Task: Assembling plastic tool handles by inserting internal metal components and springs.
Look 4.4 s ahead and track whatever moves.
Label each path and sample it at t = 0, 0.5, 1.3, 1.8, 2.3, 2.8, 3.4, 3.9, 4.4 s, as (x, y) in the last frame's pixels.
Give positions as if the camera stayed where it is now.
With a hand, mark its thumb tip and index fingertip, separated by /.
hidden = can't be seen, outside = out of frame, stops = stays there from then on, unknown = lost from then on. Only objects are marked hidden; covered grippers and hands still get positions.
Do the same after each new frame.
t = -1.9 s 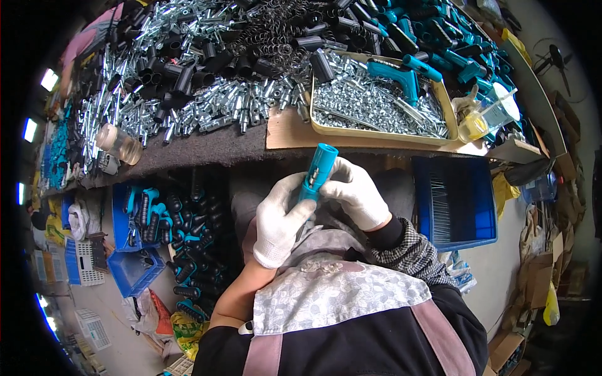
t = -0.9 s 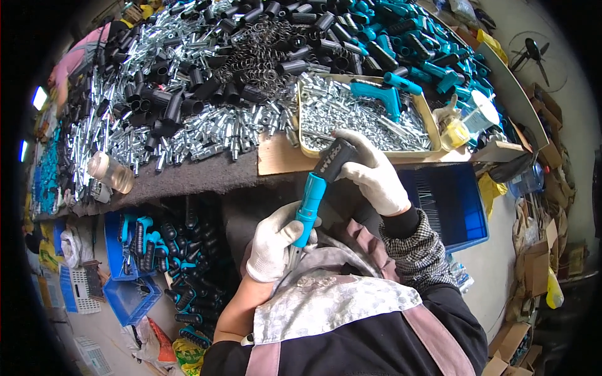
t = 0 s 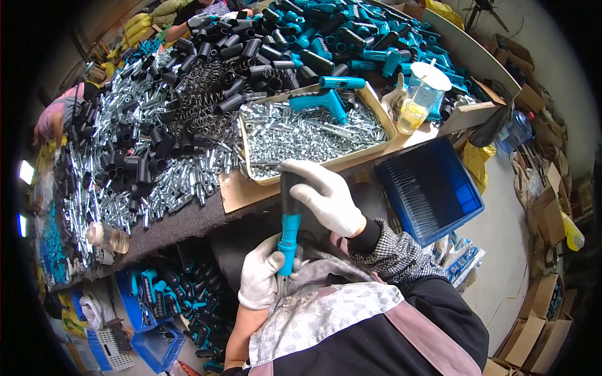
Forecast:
teal plastic tube with metal barrel: (289, 240) (285, 251) (274, 246) (256, 245) (261, 256) (274, 263) (267, 276) (265, 271) (267, 284)
black plastic grip sleeve: (292, 193) (292, 241) (280, 237) (255, 234) (261, 245) (279, 250) (279, 268) (279, 262) (274, 273)
teal pistol-grip handle: (325, 102) (325, 102) (325, 102) (307, 100) (329, 83) (322, 161) (314, 250) (332, 253) (303, 246)
coiled metal spring: hidden hidden (292, 212) (273, 209) (281, 217) (299, 225) hidden hidden hidden
left hand: (277, 251)/(289, 236) (304, 260)/(289, 231) (296, 254)/(279, 224) (281, 254)/(256, 221) (285, 260)/(263, 230) (298, 265)/(278, 236) (286, 287)/(276, 258) (275, 280)/(268, 252) (273, 285)/(265, 274)
right hand: (298, 192)/(285, 165) (323, 158)/(315, 153) (298, 210)/(295, 206) (298, 113)/(296, 98) (321, 97)/(330, 68) (307, 182)/(318, 139) (325, 257)/(299, 248) (306, 239)/(293, 231) (305, 232)/(287, 221)

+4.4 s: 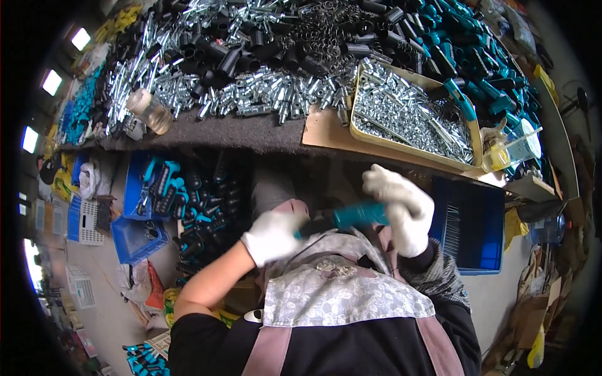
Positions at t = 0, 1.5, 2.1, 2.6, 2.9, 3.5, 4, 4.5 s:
teal plastic tube with metal barrel: (299, 232) (320, 200) (323, 208) (325, 214) (329, 215) (337, 220) stops
black plastic grip sleeve: (318, 225) (342, 224) (344, 222) hidden hidden hidden hidden hidden
teal pistol-grip handle: (365, 214) (366, 244) (370, 252) (404, 224) (408, 224) (401, 229) (408, 227) (409, 225)
small silver nozzle fitting: hidden hidden (251, 116) (286, 198) (288, 202) (293, 200) (301, 212) (295, 211)
left hand: (304, 236)/(303, 222) (309, 188)/(311, 173) (252, 120)/(250, 111) (294, 196)/(289, 191) (292, 199)/(290, 197) (301, 216)/(298, 195) (302, 221)/(310, 215) (304, 217)/(304, 208)
right hand: (386, 202)/(374, 183) (328, 215)/(319, 212) (323, 226)/(315, 195) (332, 226)/(326, 200) (334, 228)/(328, 201) (330, 231)/(329, 213) (333, 234)/(335, 212) (335, 233)/(336, 210)

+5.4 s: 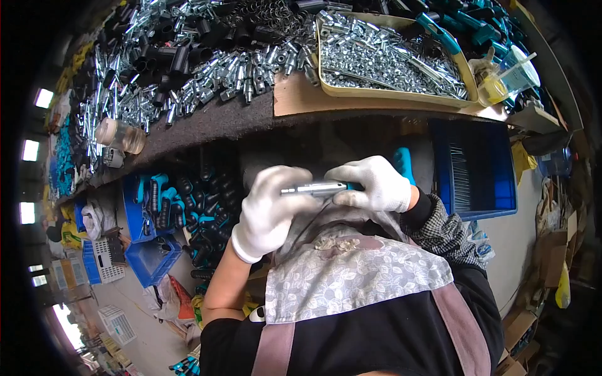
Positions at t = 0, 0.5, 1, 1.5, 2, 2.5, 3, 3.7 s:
teal plastic tube with metal barrel: (342, 187) (344, 184) (337, 166) hidden hidden hidden hidden hidden
teal pistol-grip handle: (404, 167) (377, 198) (318, 191) (325, 190) (335, 175) hidden hidden (204, 251)
small silver nozzle fitting: (293, 190) (308, 179) hidden hidden hidden hidden hidden hidden
left hand: (302, 206)/(312, 198) (312, 220)/(302, 164) (311, 209)/(307, 180) (326, 204)/(321, 183) (339, 186)/(330, 170) (332, 184)/(328, 178) (336, 180)/(334, 176) (211, 269)/(195, 248)
right hand: (339, 204)/(329, 178) (361, 198)/(349, 198) (331, 155)/(327, 155) (326, 182)/(327, 180) (328, 160)/(324, 160) (317, 159)/(317, 154) (327, 158)/(328, 155) (353, 152)/(346, 152)

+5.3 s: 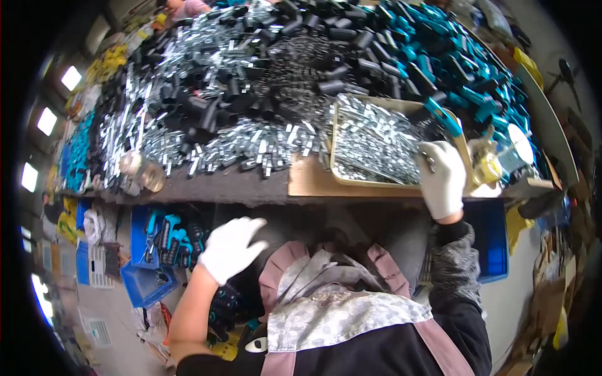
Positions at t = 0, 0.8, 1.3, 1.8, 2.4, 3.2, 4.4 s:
bunch of silver metal tubes: hidden hidden hidden (306, 88) (372, 135) (368, 145) (368, 145)
silver metal barrel tube: hidden hidden hidden (305, 104) (370, 144) (308, 223) (308, 240)
left hand: (265, 244)/(262, 226) (225, 80)/(218, 79) (229, 83)/(224, 80) (297, 98)/(298, 84) (209, 95)/(216, 92) (201, 106)/(210, 99) (323, 258)/(307, 228)
right hand: (420, 158)/(422, 149) (431, 161)/(438, 159) (443, 153)/(443, 144) (301, 121)/(313, 73) (373, 149)/(378, 132) (311, 234)/(305, 224) (385, 104)/(383, 98)

